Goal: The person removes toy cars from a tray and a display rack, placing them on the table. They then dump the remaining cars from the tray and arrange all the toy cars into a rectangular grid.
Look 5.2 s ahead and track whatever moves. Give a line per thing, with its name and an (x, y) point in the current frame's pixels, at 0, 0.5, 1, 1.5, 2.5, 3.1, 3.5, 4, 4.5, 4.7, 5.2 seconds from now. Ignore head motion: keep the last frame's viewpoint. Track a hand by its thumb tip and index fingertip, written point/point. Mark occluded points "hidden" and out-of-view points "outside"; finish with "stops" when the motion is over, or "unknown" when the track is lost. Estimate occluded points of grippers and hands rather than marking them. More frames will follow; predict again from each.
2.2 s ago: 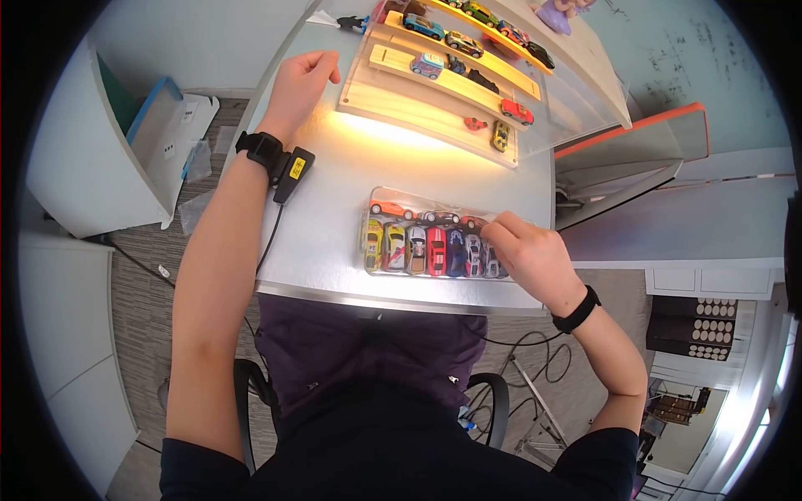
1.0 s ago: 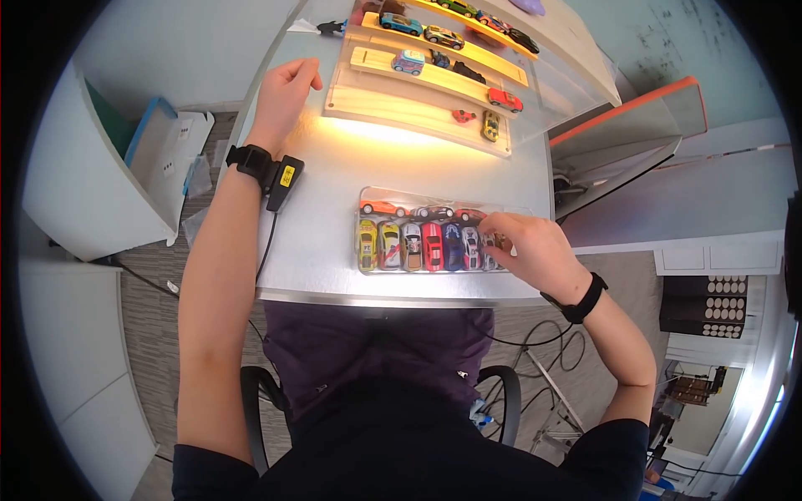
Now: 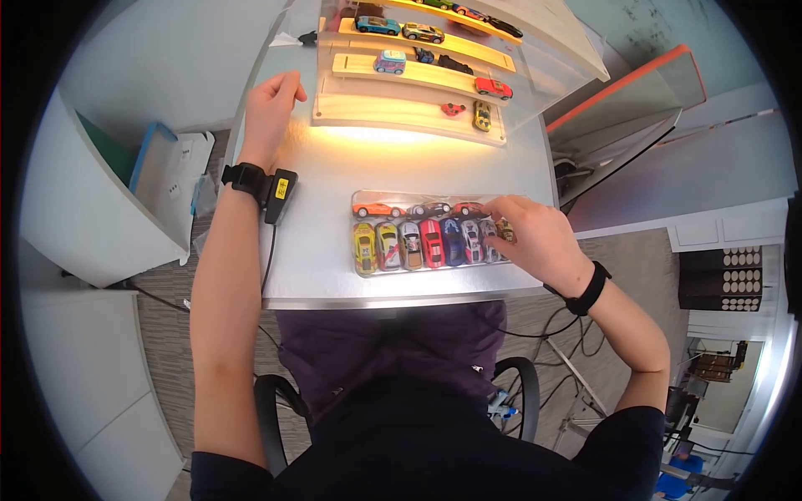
black and gold toy car: (424, 33) (424, 33) (423, 33) (450, 44) (512, 210) (506, 209) (501, 221) stops
bright blue toy sports car: (377, 25) (377, 25) (377, 25) (377, 25) (377, 25) (377, 25) (377, 25) (377, 25) (373, 16) (401, 93) (380, 237)
right hand: (492, 239)/(490, 214) (502, 180)/(515, 174) (442, 47)/(438, 30) (451, 50)/(453, 25) (526, 220)/(528, 207) (519, 218)/(530, 206) (524, 111)/(524, 91) (415, 43)/(415, 25) (374, 15)/outside (412, 108)/(407, 84) (391, 250)/(396, 214)

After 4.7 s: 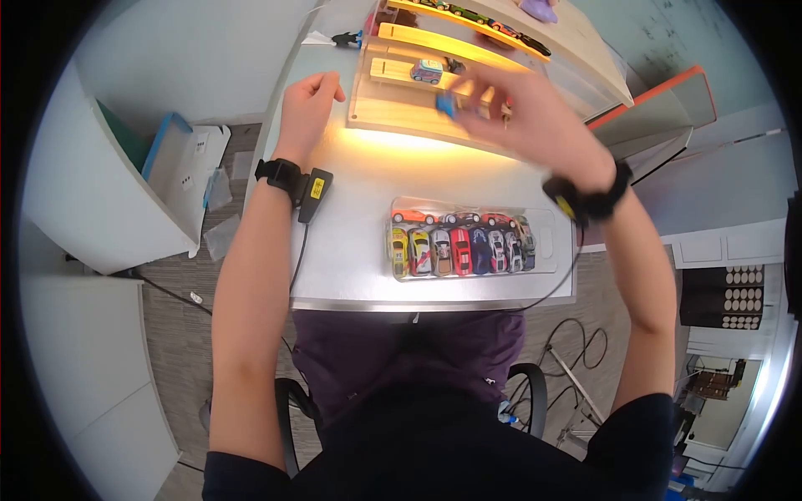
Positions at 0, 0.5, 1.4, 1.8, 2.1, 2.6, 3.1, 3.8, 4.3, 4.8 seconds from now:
bright blue toy sports car: (447, 105) (422, 244) (478, 257) stops
green toy car: (469, 15) hidden hidden hidden hidden (478, 166) (446, 257) (445, 266) hidden hidden
left hand: (336, 76)/(334, 103) (328, 70)/(330, 98) (448, 5)/outside (403, 7)/outside outside (464, 169)/(492, 155) (429, 245)/(445, 236) (462, 257)/(493, 236) (463, 268)/(486, 265) (454, 253)/(486, 252)
right hand: (459, 122)/(453, 97) (430, 256)/(436, 222) (542, 142)/(538, 149) (544, 139)/(539, 148) (543, 141)/(537, 146) (543, 139)/(535, 145) (541, 140)/(533, 145) (543, 139)/(535, 145) (542, 140)/(536, 145) (547, 142)/(540, 152)

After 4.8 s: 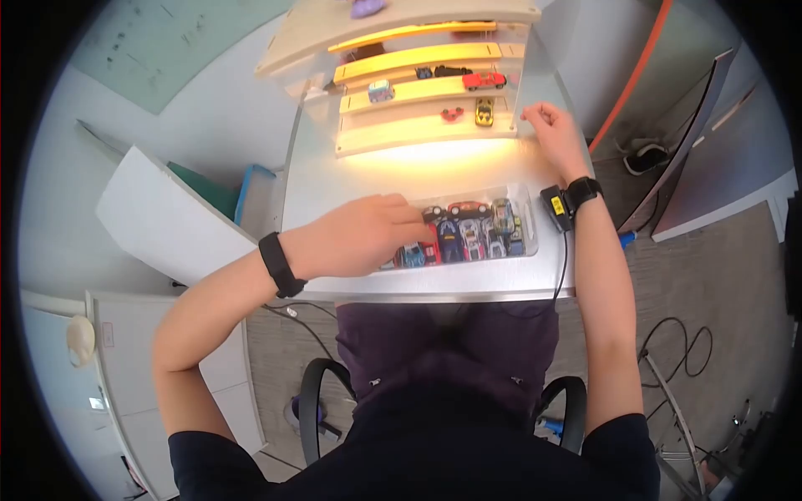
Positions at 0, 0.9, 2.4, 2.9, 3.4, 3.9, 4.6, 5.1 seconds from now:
black toy sports car: hidden hidden hidden (470, 36) (457, 246) stops
red toy car: (484, 80) (484, 80) (484, 80) (484, 80) (484, 80) (484, 80) (504, 174) (484, 243)
left hand: (395, 244)/(430, 239) (422, 32)/(413, 20) (463, 41)/(460, 17) (466, 49)/(463, 36) (437, 239)/(463, 234) (440, 113)/(449, 102) (485, 188)/(521, 161) (465, 241)/(483, 236)

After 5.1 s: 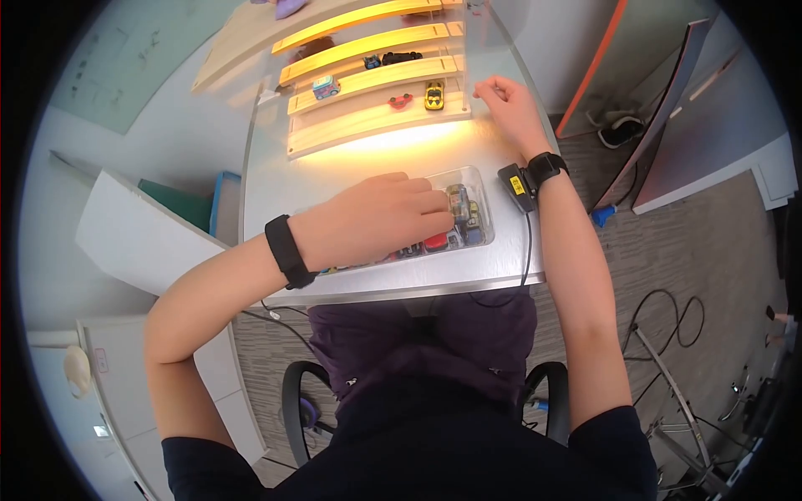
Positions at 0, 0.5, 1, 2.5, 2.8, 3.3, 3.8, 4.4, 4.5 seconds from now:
black and gold toy car: (459, 203) (459, 203) (459, 203) (463, 199) (463, 178) stops
light blue toy van: (326, 88) (326, 88) hidden hidden hidden hidden hidden (348, 134) (356, 133)
left hand: (416, 235)/(435, 228) (416, 243)/(433, 240) (318, 96)/(323, 81) (439, 246)/(457, 236) (433, 211)/(463, 184) (426, 196)/(446, 181) (455, 224)/(469, 215) (354, 145)/(352, 126) (359, 142)/(359, 120)

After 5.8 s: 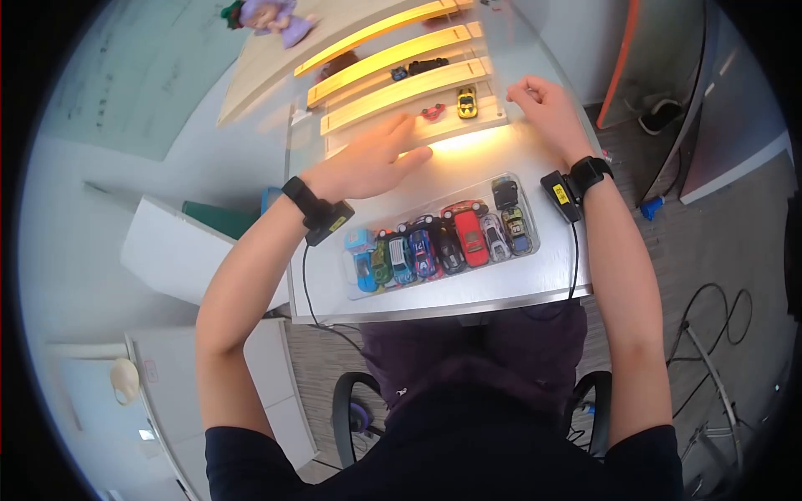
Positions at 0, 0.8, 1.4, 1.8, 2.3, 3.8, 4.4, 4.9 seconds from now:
blue patterned toy car: (400, 74) (400, 72) hidden hidden hidden hidden (410, 127) (416, 132)
dark blue toy car: (429, 65) (429, 65) (429, 65) (429, 65) (435, 64) hidden (428, 121) (433, 122)
tiny red toy car: (434, 113) (434, 113) (434, 113) (434, 113) (434, 113) hidden (459, 147) (477, 173)
yellow and black toy car: (467, 103) (467, 103) (467, 103) (467, 103) (467, 103) (466, 111) (469, 122) (470, 122)
left hand: (426, 154)/(409, 121) (426, 104)/(401, 77) (422, 98)/(402, 73) (423, 93)/(405, 67) (445, 80)/(424, 62) (441, 111)/(424, 84) (444, 88)/(437, 97) (417, 119)/(418, 87)

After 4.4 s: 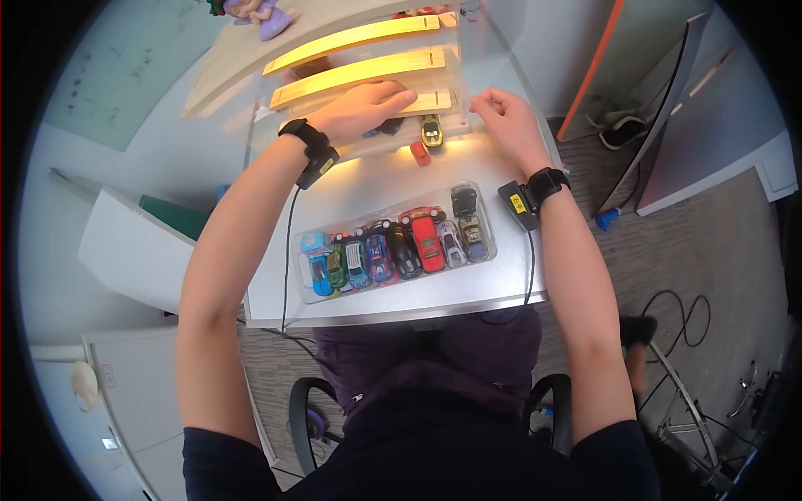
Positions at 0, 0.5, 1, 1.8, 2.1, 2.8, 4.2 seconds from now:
blue patterned toy car: (372, 132) (377, 138) (370, 154) (360, 181) (360, 181) (360, 181) (422, 175)
dark blue toy car: (391, 127) (396, 128) (398, 127) (360, 129) (363, 123) hidden (458, 243)
tiny red toy car: (420, 154) (436, 180) stops
left hand: (410, 95)/(402, 103) (380, 124)/(385, 92) (389, 157)/(406, 134) (344, 157)/(361, 134) (347, 139)/(360, 124) (451, 244)/(475, 236) (425, 194)/(430, 167)

